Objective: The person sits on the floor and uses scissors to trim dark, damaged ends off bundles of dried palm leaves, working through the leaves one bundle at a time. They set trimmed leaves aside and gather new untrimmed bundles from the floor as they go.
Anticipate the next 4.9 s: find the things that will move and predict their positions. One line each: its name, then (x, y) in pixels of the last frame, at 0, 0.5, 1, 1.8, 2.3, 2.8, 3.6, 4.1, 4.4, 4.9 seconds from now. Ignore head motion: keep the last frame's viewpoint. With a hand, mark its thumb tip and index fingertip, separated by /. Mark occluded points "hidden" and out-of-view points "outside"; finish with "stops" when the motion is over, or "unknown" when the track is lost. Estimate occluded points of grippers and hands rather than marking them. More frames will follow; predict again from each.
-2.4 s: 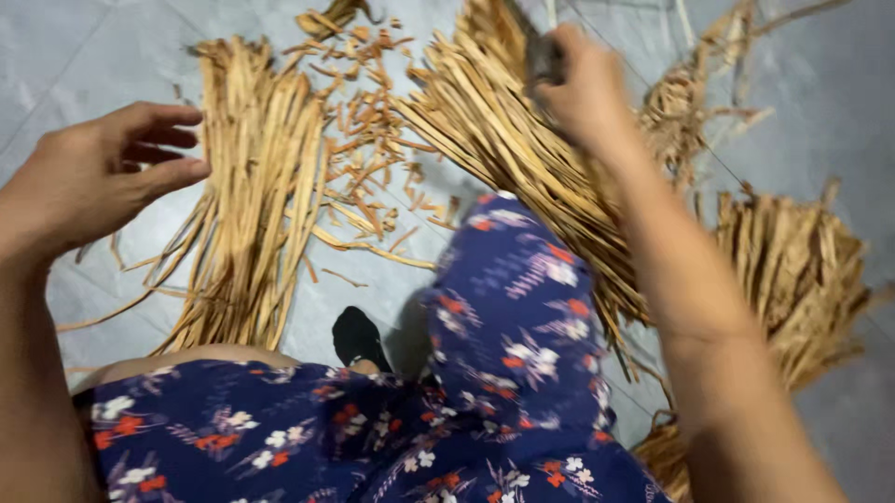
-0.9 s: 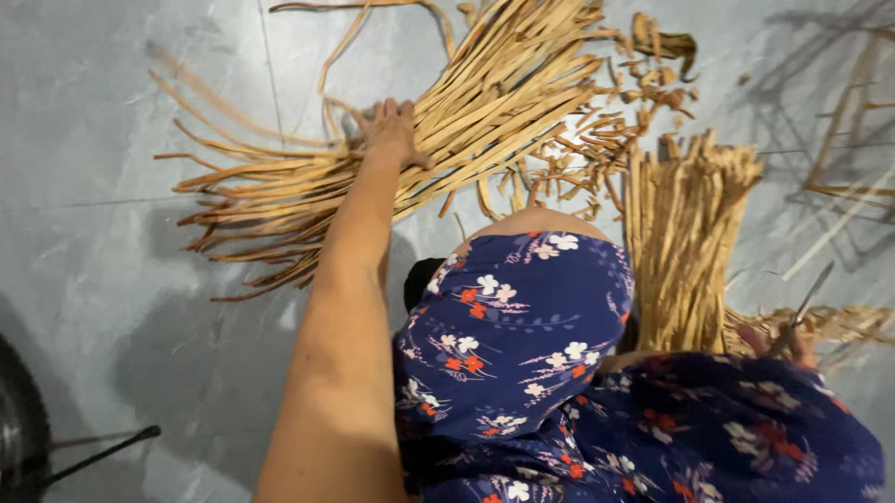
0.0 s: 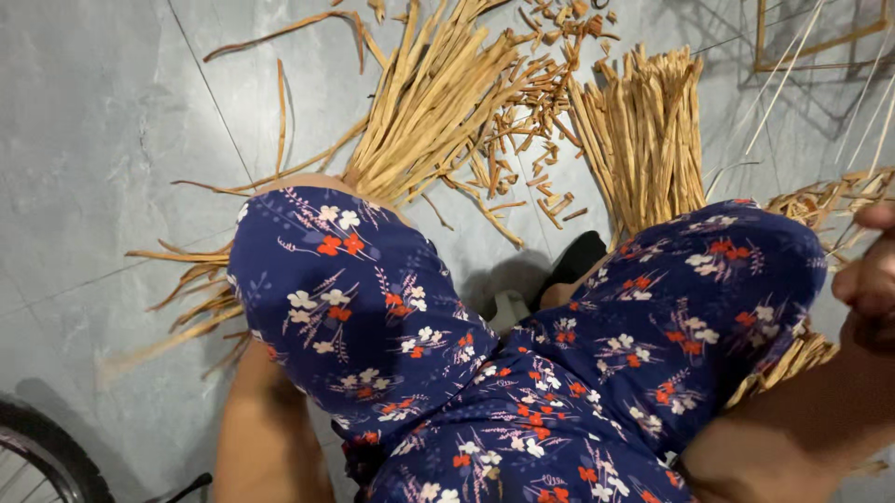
dark metal scissors: (759, 141) (750, 95) (760, 71) (727, 114) (698, 124) (694, 132) (685, 126) (673, 130) (721, 119) (693, 123)
loose pile of dried palm leaves: (399, 147) (748, 110) stops
small bunch of dried palm leaves: hidden hidden hidden outside (633, 86) (645, 110) (661, 115) (649, 115) (653, 119) (632, 97)
left hand: (359, 196)/(347, 158) outside (461, 100)/(454, 90) outside/(619, 4) (644, 73)/(647, 62) (658, 84)/(649, 73) (672, 97)/(647, 100) (657, 102)/(638, 104) (655, 80)/(658, 79) (647, 32)/(668, 29)
right hand: outside/(874, 225) (750, 75)/(740, 53) (741, 59)/(751, 19) (693, 139)/(728, 78) (653, 170)/(706, 92) (647, 172)/(712, 84) (634, 173)/(709, 91) (636, 159)/(686, 92) (671, 144)/(699, 92) (649, 152)/(686, 88)

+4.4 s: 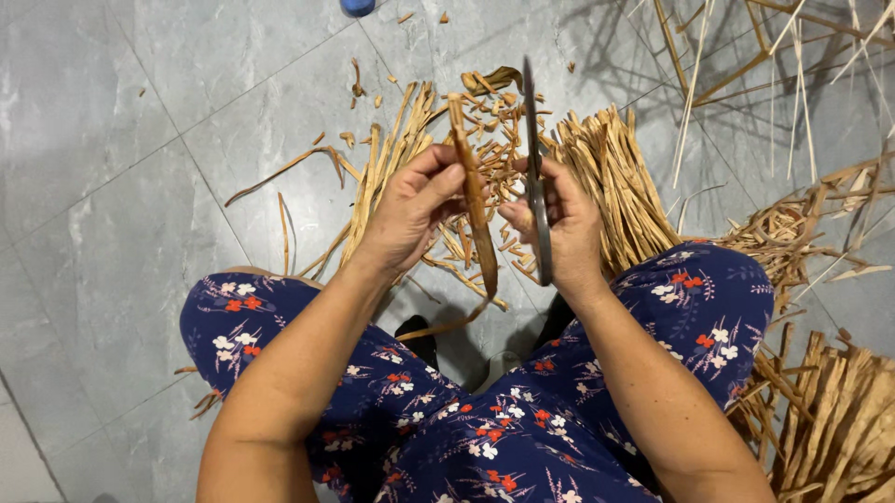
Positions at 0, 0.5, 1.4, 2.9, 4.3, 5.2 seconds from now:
dark metal scissors: (536, 182) (516, 190) (556, 174) (516, 169) (549, 182) (526, 152)
small bunch of dried palm leaves: (474, 196) (439, 188) hidden (460, 189) (355, 197) (392, 169)
left hand: (458, 171)/(471, 167) (420, 149)/(455, 137) (331, 89)/(324, 97) (471, 145)/(477, 137) (341, 111)/(350, 118) (406, 167)/(388, 159)
right hand: (498, 209)/(517, 165) (484, 219)/(507, 165) (518, 184)/(540, 146) (484, 197)/(526, 145) (513, 185)/(526, 166) (496, 168)/(512, 143)

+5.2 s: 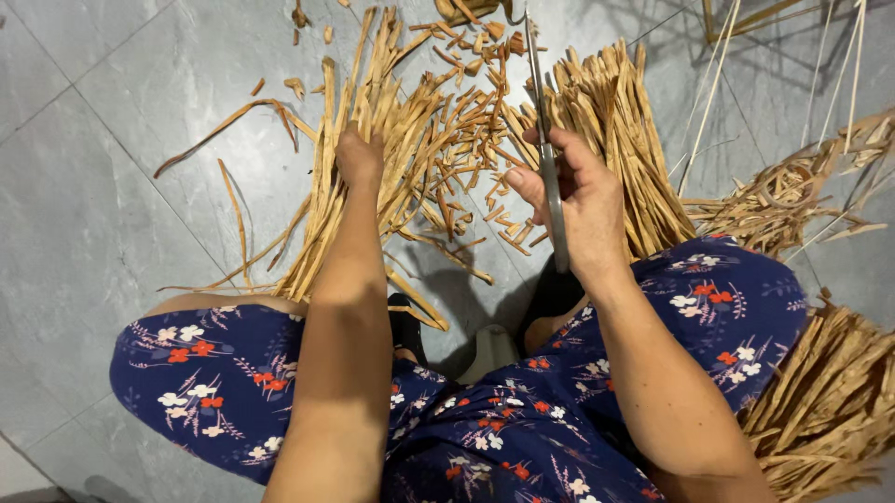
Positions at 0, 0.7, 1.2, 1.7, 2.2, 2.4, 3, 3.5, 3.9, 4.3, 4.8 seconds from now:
dark metal scissors: (548, 156) (533, 188) (528, 209) (519, 211) (524, 207) (528, 204) (540, 212) (589, 198) (553, 165) (541, 147) (540, 166)
small bunch of dried palm leaves: (365, 133) (422, 160) (448, 200) (439, 198) (445, 196) (453, 192) (442, 196) (315, 145) (365, 135) (371, 128) (389, 100)
left hand: (381, 130)/(359, 119) (453, 146)/(441, 128) (478, 191)/(475, 173) (469, 186)/(463, 172) (480, 185)/(473, 168) (487, 187)/(478, 177) (470, 179)/(467, 173) (326, 74)/(319, 90) (382, 130)/(363, 132) (384, 123)/(367, 123) (416, 76)/(416, 69)
right hand: (510, 180)/(528, 141) (492, 222)/(534, 162) (486, 245)/(534, 175) (481, 237)/(513, 188) (479, 238)/(527, 173) (482, 233)/(530, 172) (499, 215)/(520, 195) (547, 195)/(559, 174) (514, 171)/(531, 150) (505, 162)/(522, 136) (499, 191)/(539, 147)

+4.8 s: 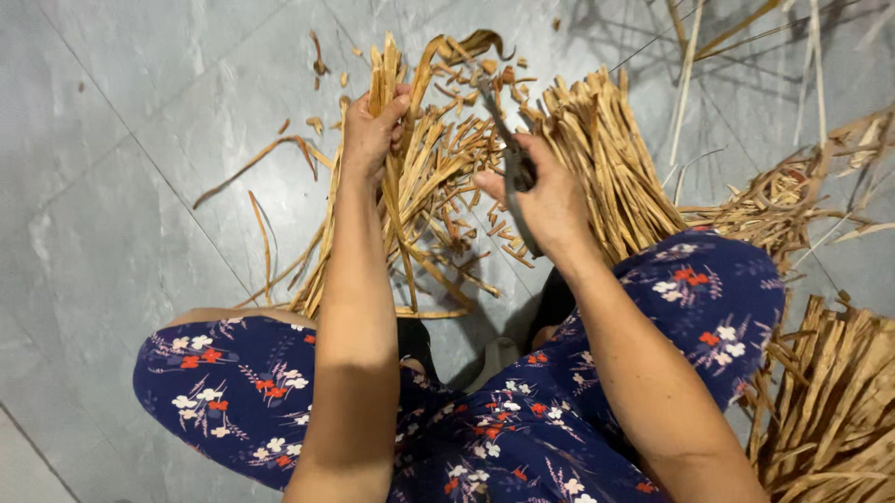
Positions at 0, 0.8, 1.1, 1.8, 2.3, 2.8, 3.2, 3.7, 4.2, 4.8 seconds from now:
dark metal scissors: (513, 159) (509, 193) (520, 200) (511, 204) (531, 202) (479, 210) (483, 211) (484, 218) (553, 195) (541, 186)
small bunch of dried palm leaves: (385, 119) (401, 176) (386, 176) (389, 180) (394, 189) (403, 189) (413, 194) (415, 193) (240, 188) (218, 303)
left hand: (407, 96)/(408, 92) (435, 163)/(432, 155) (423, 171)/(420, 163) (428, 180)/(425, 169) (438, 191)/(415, 151) (434, 178)/(426, 172) (448, 186)/(444, 171) (451, 186)/(445, 177) (250, 166)/(256, 144) (287, 92)/(286, 97)
right hand: (476, 182)/(512, 145) (472, 229)/(502, 166) (488, 245)/(507, 187) (478, 245)/(499, 195) (487, 221)/(502, 184) (440, 251)/(480, 181) (443, 250)/(484, 182) (448, 249)/(476, 206) (513, 203)/(528, 180) (498, 204)/(526, 158)

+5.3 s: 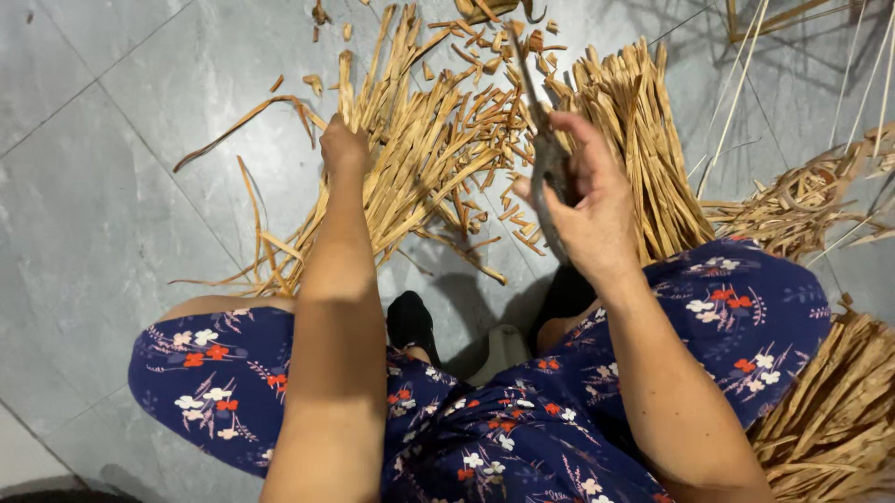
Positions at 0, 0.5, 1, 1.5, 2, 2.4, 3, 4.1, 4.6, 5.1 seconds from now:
dark metal scissors: (545, 147) (539, 149) (607, 192) (600, 252) (569, 250) (554, 241) (562, 235) (595, 221) (559, 162) (539, 154)
small bunch of dried palm leaves: (350, 126) (368, 99) (438, 140) (489, 226) (500, 231) (493, 224) (499, 224) (255, 176) (331, 124) (339, 106)
left hand: (364, 123)/(347, 116) (393, 74)/(381, 68) (481, 129)/(467, 105) (531, 220)/(518, 195) (541, 229)/(529, 213) (528, 220)/(521, 204) (534, 227)/(525, 213) (211, 43)/(182, 45) (340, 109)/(319, 101) (351, 107)/(330, 102)
right hand: (515, 187)/(552, 121) (512, 183)/(543, 120) (566, 233)/(614, 146) (553, 305)/(610, 214) (527, 295)/(584, 208) (523, 283)/(564, 209) (525, 275)/(574, 200) (573, 236)/(575, 191) (539, 175)/(544, 145) (522, 170)/(530, 140)

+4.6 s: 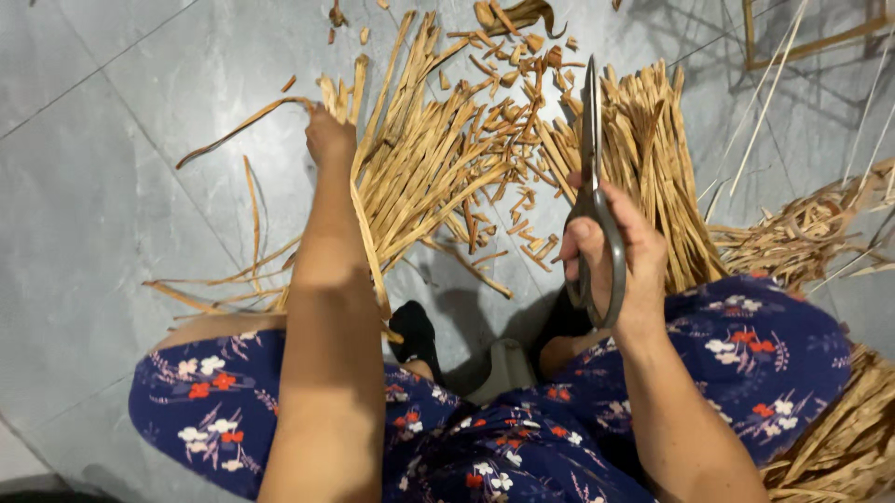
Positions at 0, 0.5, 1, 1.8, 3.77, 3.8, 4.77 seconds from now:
dark metal scissors: (592, 203) (568, 189) (612, 191) (614, 285) (650, 275) (646, 268) (565, 223)
small bunch of dried palm leaves: (343, 133) (352, 114) (459, 129) (522, 261) (238, 243) (255, 237) (389, 149)
left hand: (353, 118)/(331, 109) (364, 116)/(342, 111) (487, 96)/(487, 78) (561, 245)/(554, 227) (325, 99)/(302, 80) (325, 99)/(302, 80) (418, 132)/(404, 115)
right hand: (572, 216)/(575, 183) (551, 206)/(558, 173) (568, 226)/(621, 157) (567, 328)/(632, 251) (626, 277)/(625, 232) (623, 274)/(623, 229) (528, 242)/(561, 190)

